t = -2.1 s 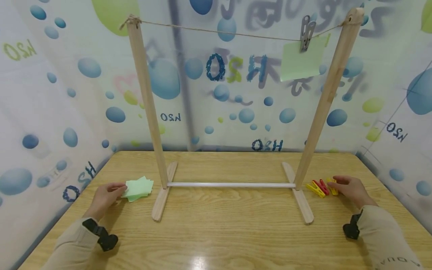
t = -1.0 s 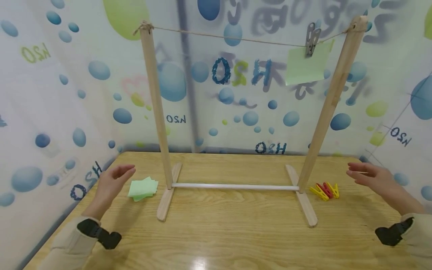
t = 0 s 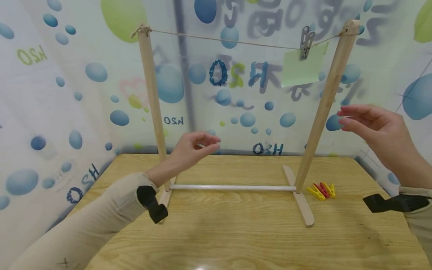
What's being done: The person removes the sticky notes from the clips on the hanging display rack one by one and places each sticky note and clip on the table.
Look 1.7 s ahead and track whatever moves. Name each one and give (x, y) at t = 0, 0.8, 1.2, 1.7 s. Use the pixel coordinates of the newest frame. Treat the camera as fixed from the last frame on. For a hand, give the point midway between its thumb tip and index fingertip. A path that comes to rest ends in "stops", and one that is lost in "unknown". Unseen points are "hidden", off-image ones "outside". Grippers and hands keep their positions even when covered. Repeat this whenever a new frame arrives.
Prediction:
left hand: (215, 144) (270, 91) (277, 73) (284, 72)
right hand: (338, 116) (315, 39) (308, 31) (302, 29)

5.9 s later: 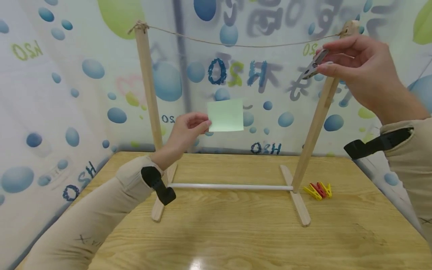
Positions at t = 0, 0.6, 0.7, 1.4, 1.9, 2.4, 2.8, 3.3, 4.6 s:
light green sticky note: (225, 116) (194, 134) (188, 136) (142, 144) (124, 155) (132, 168) (136, 176) (135, 181) (138, 187)
gray clothespin: (315, 65) (318, 109) (321, 116) (337, 144) (345, 162) (343, 174) (337, 182) (340, 188) (335, 190)
left hand: (207, 121) (176, 138) (171, 140) (126, 151) (105, 165) (115, 174) (119, 179) (118, 182) (119, 188)
right hand: (318, 60) (321, 103) (325, 110) (339, 140) (344, 157) (340, 169) (333, 176) (334, 182) (332, 185)

